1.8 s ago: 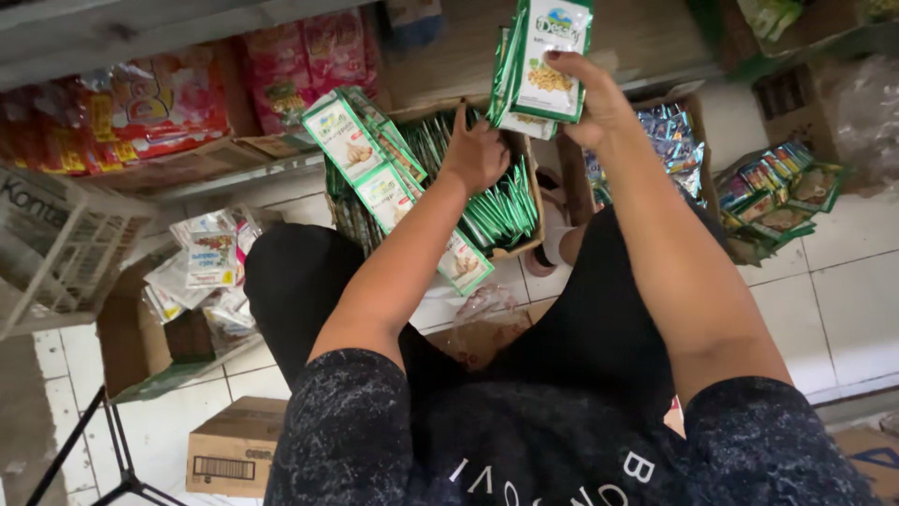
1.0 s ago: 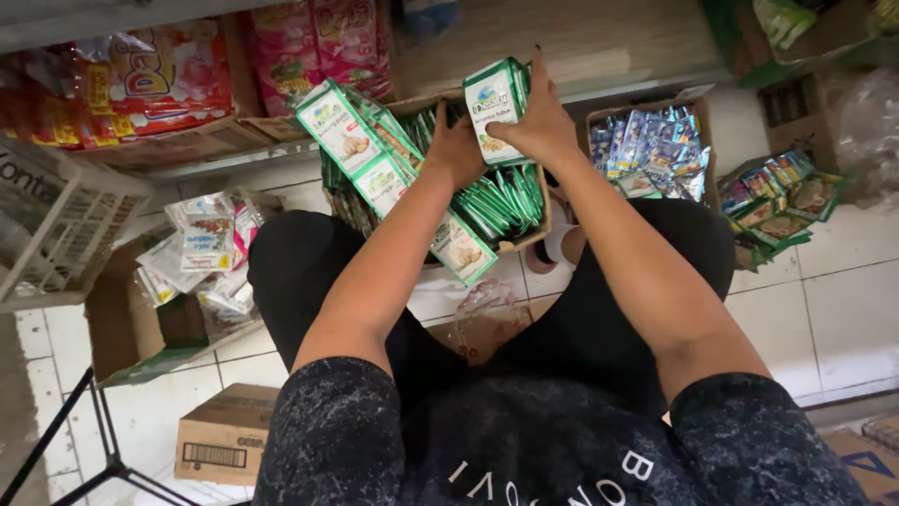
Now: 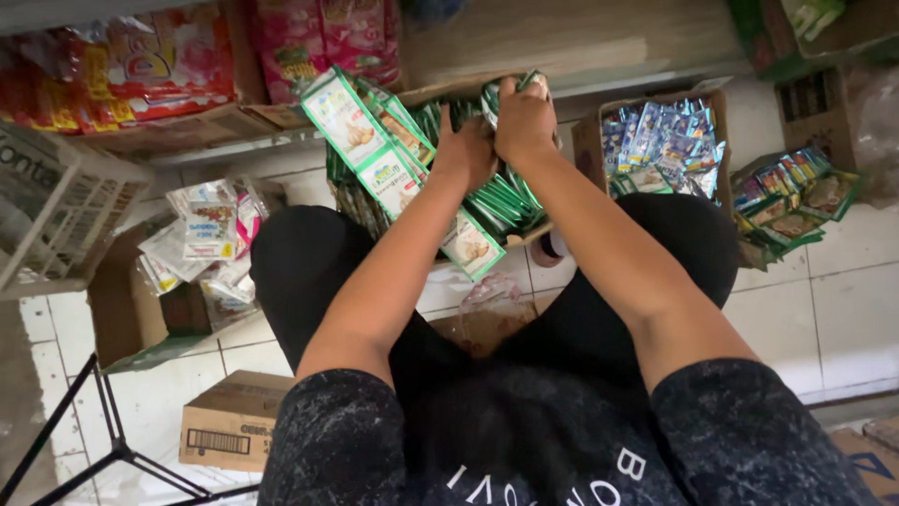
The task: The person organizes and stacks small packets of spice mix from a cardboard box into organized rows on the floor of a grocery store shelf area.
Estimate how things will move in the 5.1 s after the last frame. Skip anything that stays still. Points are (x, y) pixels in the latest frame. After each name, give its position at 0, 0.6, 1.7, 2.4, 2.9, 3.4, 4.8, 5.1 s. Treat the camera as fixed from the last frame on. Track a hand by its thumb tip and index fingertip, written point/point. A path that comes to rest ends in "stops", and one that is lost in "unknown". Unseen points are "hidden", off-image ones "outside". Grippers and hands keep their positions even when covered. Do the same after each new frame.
left hand: (494, 156)/(493, 138) (500, 176)/(493, 154) (484, 172)/(480, 154) (477, 148)/(477, 132) (483, 135)/(476, 119) (491, 124)/(486, 119) (502, 109)/(487, 61) (497, 109)/(488, 61)
right hand: (508, 131)/(517, 80) (504, 141)/(542, 68) (498, 146)/(532, 88) (502, 132)/(528, 87) (505, 134)/(526, 79) (505, 147)/(542, 54) (506, 111)/(517, 67) (501, 107)/(515, 63)

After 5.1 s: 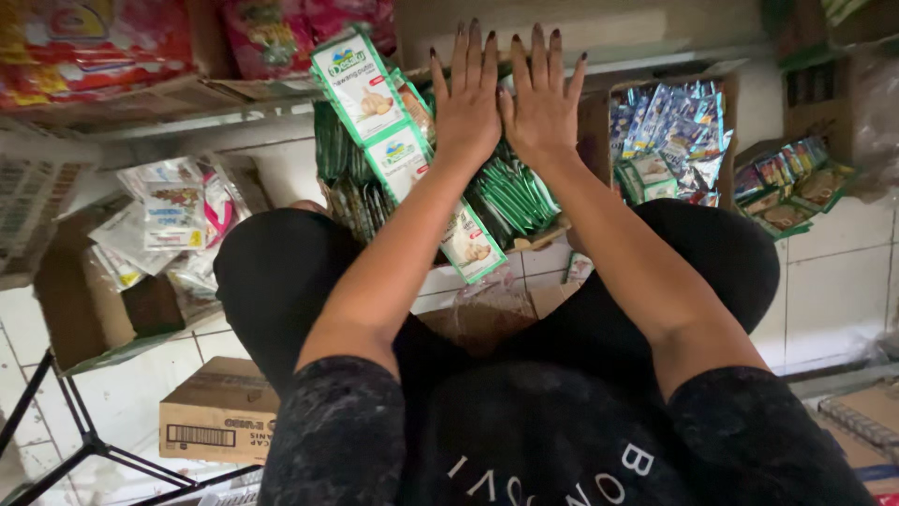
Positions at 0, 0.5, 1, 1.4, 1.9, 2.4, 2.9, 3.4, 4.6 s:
strip of Desaku garlic powder packets: (399, 159) (416, 168) (409, 184) (411, 187) (441, 180) (440, 177) (447, 158) (432, 161) (428, 142)
left hand: (499, 89)/(491, 33) (429, 112)/(415, 68) (394, 100)/(373, 67) (403, 107)/(384, 77) (444, 139)/(414, 109) (470, 135)/(413, 94) (419, 119)/(394, 88) (414, 111)/(422, 91) (449, 126)/(396, 73)
right hand: (504, 87)/(521, 37) (468, 150)/(482, 100) (486, 149)/(507, 95) (487, 157)/(510, 111) (458, 145)/(480, 94) (444, 130)/(445, 116) (458, 131)/(459, 88) (466, 134)/(464, 93) (468, 122)/(471, 101)

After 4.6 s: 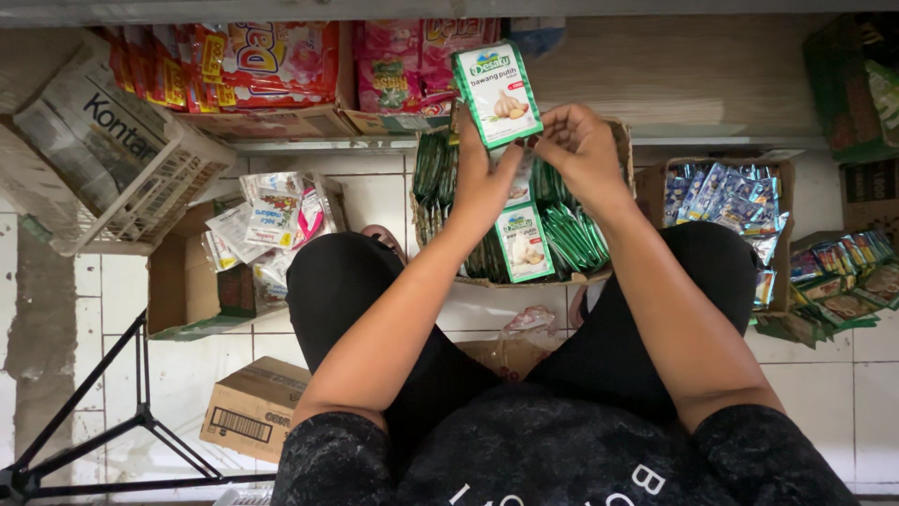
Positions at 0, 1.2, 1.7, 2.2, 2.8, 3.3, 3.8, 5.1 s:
strip of Desaku garlic powder packets: (508, 143) (516, 154) (584, 95) (610, 103) (517, 148) (507, 151) (597, 106) (526, 137)
left hand: (519, 144)/(482, 96) (505, 130)/(494, 117) (543, 161)/(525, 129) (500, 137)/(492, 119) (486, 125)/(496, 114) (460, 118)/(486, 104) (507, 133)/(500, 113) (508, 132)/(502, 107)
right hand: (534, 143)/(539, 126) (520, 159)/(526, 120) (598, 105)/(605, 85) (631, 103)/(626, 66) (524, 133)/(533, 102) (501, 155)/(510, 126) (595, 104)/(627, 77) (510, 161)/(560, 86)

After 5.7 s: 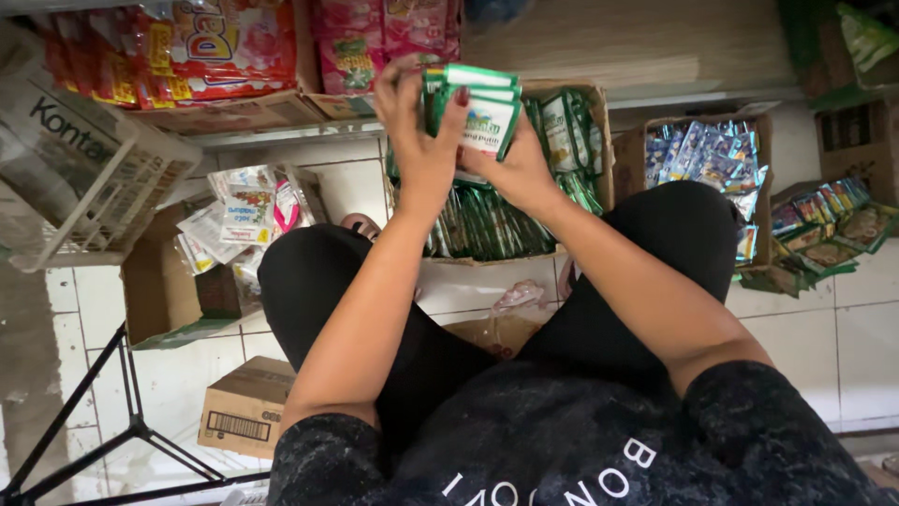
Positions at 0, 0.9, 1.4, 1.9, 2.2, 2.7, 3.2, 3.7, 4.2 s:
strip of Desaku garlic powder packets: (475, 121) (608, 74) (639, 75) (631, 78) (624, 80) (605, 82) (582, 82) stops
left hand: (460, 97)/(431, 78) (496, 128)/(479, 95) (532, 174)/(529, 139) (543, 183)/(524, 154) (545, 182)/(527, 139) (483, 145)/(458, 96) (482, 144)/(461, 100) (477, 142)/(459, 100) (475, 140)/(459, 99)
right hand: (464, 150)/(480, 105) (606, 76)/(607, 44) (628, 68)/(636, 41) (611, 87)/(617, 62) (602, 86)/(610, 54) (580, 87)/(599, 50) (557, 88)/(581, 44) (560, 87)/(586, 41) (563, 84)/(593, 41)

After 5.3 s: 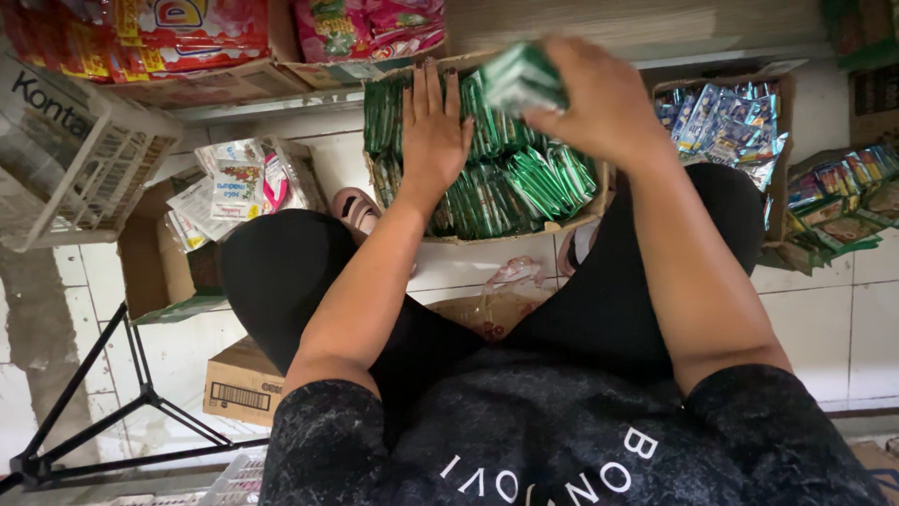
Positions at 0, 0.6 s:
left hand: (474, 116)/(449, 70) (488, 157)/(449, 67)
right hand: (531, 115)/(549, 47) (545, 126)/(520, 104)

